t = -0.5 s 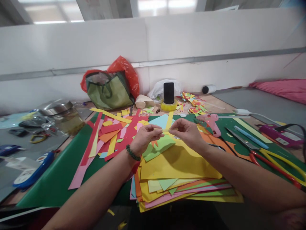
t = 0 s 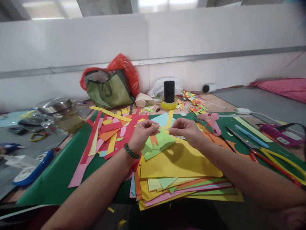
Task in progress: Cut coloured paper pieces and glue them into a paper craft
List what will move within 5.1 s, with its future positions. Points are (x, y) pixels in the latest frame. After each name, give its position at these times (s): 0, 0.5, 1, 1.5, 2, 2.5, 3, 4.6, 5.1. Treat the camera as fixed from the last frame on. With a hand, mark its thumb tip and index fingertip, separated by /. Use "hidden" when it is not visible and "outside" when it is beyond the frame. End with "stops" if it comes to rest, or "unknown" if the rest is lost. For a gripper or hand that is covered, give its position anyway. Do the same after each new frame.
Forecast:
large scissors with red and yellow handles: (252, 148) (252, 148) (252, 148) (252, 148) (261, 150) (249, 154) (221, 163) hidden (207, 158)
small pale yellow paper strip: (164, 130) (164, 131) (166, 134) (156, 125) (154, 122) (157, 124) (160, 127) stops
left hand: (163, 125)/(157, 126) (164, 123)/(160, 128) (168, 129)/(163, 133) (166, 127)/(160, 130) (163, 127)/(158, 128) (163, 126)/(160, 127) (169, 131)/(162, 132) (170, 131)/(165, 133) (171, 133)/(166, 135)
right hand: (167, 130)/(174, 128) (165, 134)/(172, 132) (165, 131)/(173, 131) (242, 146)/(248, 146) (258, 154)/(260, 145) unknown

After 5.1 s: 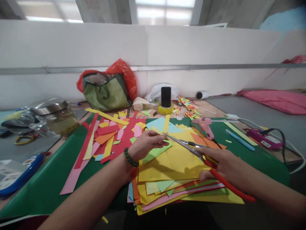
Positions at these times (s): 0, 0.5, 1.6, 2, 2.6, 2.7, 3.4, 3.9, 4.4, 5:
large scissors with red and yellow handles: (203, 158) (203, 156) (202, 155) (199, 155) (182, 139) (180, 138) (203, 148) (201, 149) stops
small pale yellow paper strip: (160, 132) (161, 133) (161, 134) (162, 135) (170, 140) (170, 140) (165, 135) (162, 136) (161, 137) (160, 137)
left hand: (169, 136)/(164, 138) (168, 137)/(164, 137) (169, 141)/(166, 141) (171, 142)/(169, 142) (175, 144)/(171, 144) (175, 144)/(170, 144) (169, 139)/(166, 139) (169, 141)/(168, 140) (170, 142)/(168, 141) (170, 144)/(168, 143)
right hand: (196, 170)/(193, 158) (197, 172)/(195, 153) (199, 171)/(193, 151) (196, 171)/(192, 151) (178, 148)/(174, 138) (179, 148)/(173, 139) (198, 169)/(191, 145) (197, 171)/(192, 144) (197, 169)/(193, 146) (199, 170)/(194, 146)

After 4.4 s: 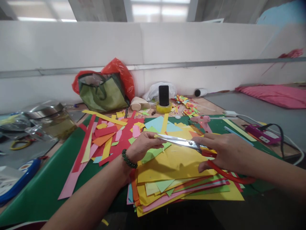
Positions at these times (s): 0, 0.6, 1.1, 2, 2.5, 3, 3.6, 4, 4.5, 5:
large scissors with red and yellow handles: (198, 146) (198, 147) (197, 148) (202, 143) hidden hidden (231, 140) stops
small pale yellow paper strip: (159, 137) (158, 138) (158, 138) (164, 142) (159, 132) (162, 131) (168, 135) (167, 135) (165, 135) (164, 132)
left hand: (168, 142)/(167, 141) (168, 144)/(167, 142) (168, 144)/(168, 143) (169, 144)/(166, 144) (161, 131)/(158, 132) (164, 133)/(162, 133) (165, 137)/(168, 134) (167, 135)/(167, 133) (165, 135)/(164, 139) (159, 129)/(161, 134)
right hand: (197, 168)/(192, 145) (199, 169)/(193, 145) (196, 169)/(192, 146) (195, 155)/(194, 140) unknown

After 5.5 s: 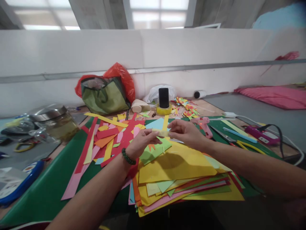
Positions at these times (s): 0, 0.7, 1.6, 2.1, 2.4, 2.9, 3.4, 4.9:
left hand: (162, 132)/(162, 136) (163, 133)/(161, 136) (164, 132)/(160, 137) (163, 131)/(161, 133) (163, 131)/(161, 133) (166, 136)/(161, 141) (163, 139)/(164, 143) (161, 129)/(159, 135)
right hand: (167, 135)/(169, 130) (165, 138)/(166, 133) (164, 136)/(167, 135) (162, 142)/(165, 136) (165, 139)/(169, 134) (166, 141)/(163, 145) (162, 138)/(167, 141) (159, 137)/(167, 135)

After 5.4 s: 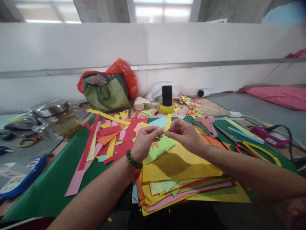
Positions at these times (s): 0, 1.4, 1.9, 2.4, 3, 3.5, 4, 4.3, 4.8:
large scissors with red and yellow handles: (236, 140) (239, 142) (243, 140) (250, 138) (206, 149) stops
small pale yellow paper strip: (164, 131) (170, 135) (167, 133) (170, 134) (167, 133) stops
left hand: (166, 127)/(163, 132) (171, 132)/(165, 135) (166, 131)/(163, 133) (172, 134)/(166, 135) (174, 137)/(170, 137) stops
right hand: (163, 133)/(172, 130) (245, 153)/(243, 153) unknown

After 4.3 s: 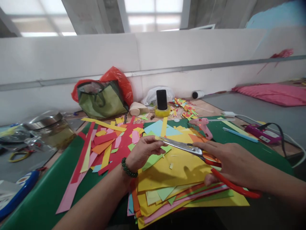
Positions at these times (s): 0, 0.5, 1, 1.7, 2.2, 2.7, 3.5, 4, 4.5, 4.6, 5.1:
large scissors with red and yellow handles: (201, 153) (201, 153) (202, 152) (202, 153) (201, 154) (202, 154) (197, 154) (213, 151) (228, 147) (231, 146) (231, 146)
small pale yellow paper strip: (159, 139) (159, 138) (160, 139) (160, 139) (159, 140) (159, 140) (161, 142) (160, 138) (153, 137) (158, 139) (163, 139)
left hand: (166, 143)/(164, 143) (166, 143)/(164, 143) (167, 143)/(165, 143) (167, 144)/(165, 144) (168, 143)/(165, 145) (167, 144)/(165, 144) (170, 146)/(166, 148) (161, 136)/(160, 141) (157, 134)/(154, 139) (162, 138)/(157, 143) (168, 143)/(163, 150)
right hand: (200, 178)/(192, 146) (198, 178)/(190, 147) (201, 179)/(190, 146) (201, 179)/(190, 148) (200, 177)/(193, 148) (200, 177)/(192, 146) (193, 171)/(189, 148) unknown

